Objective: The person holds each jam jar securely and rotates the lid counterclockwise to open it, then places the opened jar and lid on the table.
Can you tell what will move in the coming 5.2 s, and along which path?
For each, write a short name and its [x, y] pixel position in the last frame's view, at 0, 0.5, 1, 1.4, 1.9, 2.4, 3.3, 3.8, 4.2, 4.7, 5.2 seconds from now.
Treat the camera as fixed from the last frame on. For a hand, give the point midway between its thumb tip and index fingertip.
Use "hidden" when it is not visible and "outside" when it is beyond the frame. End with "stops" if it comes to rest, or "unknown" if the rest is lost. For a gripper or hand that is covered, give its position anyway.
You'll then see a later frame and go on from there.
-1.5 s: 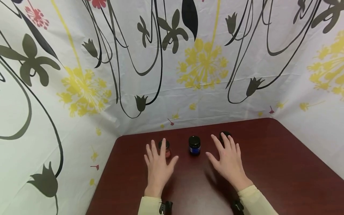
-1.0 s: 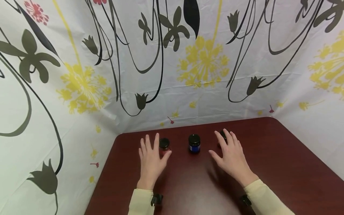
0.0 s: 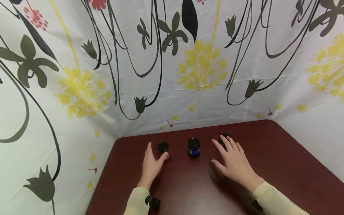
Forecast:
small glass jam jar with red label: [163, 151] [163, 151] [163, 151] [163, 151] [163, 151] [162, 149] [160, 149] [163, 148] [166, 149] [169, 149] [172, 150]
black jar lid: [163, 146] [163, 146] [163, 146] [163, 147] [163, 147] [162, 145] [161, 145] [164, 144] [168, 145] [172, 145] [175, 145]
left hand: [161, 147] [165, 148] [167, 149] [169, 150] [169, 150] [168, 148] [166, 148] [169, 147] [172, 148] [176, 149] [179, 150]
right hand: [216, 151] [219, 153] [217, 155] [217, 154] [218, 155] [218, 154] [213, 148] [210, 145] [209, 142] unknown

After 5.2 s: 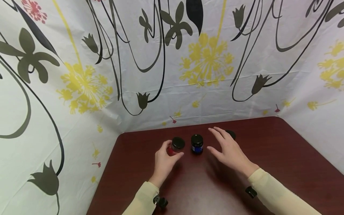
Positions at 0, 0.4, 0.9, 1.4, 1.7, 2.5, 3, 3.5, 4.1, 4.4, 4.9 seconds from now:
small glass jam jar with red label: [175, 148] [177, 147] [179, 148] [181, 150] [182, 150] [182, 150] [184, 151] [184, 152] [185, 152] stops
black jar lid: [178, 143] [180, 143] [183, 144] [186, 145] [187, 146] [188, 146] [189, 146] [190, 147] [191, 147] stops
left hand: [181, 147] [183, 147] [185, 148] [188, 149] [189, 150] [189, 150] [190, 151] [192, 152] [193, 152] stops
right hand: [211, 139] [211, 139] [211, 140] [210, 141] [209, 141] [206, 143] [205, 145] [204, 147] [202, 149] stops

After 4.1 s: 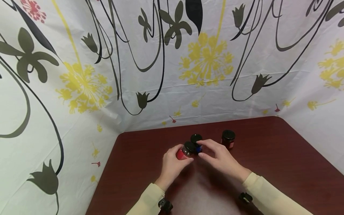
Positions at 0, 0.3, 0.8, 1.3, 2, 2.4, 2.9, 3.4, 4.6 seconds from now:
small glass jam jar with red label: [184, 152] [185, 152] [187, 153] [188, 154] stops
black jar lid: [190, 147] [191, 147] [193, 148] [193, 149] [195, 151] stops
left hand: [192, 152] [193, 152] [195, 153] [196, 154] stops

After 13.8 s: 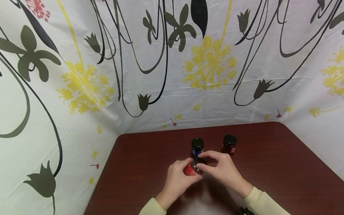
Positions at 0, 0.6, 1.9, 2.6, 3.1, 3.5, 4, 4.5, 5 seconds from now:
left hand: [202, 168] [203, 169] [203, 170] [203, 171] [202, 173] [202, 173] [203, 174] [202, 175] [199, 175]

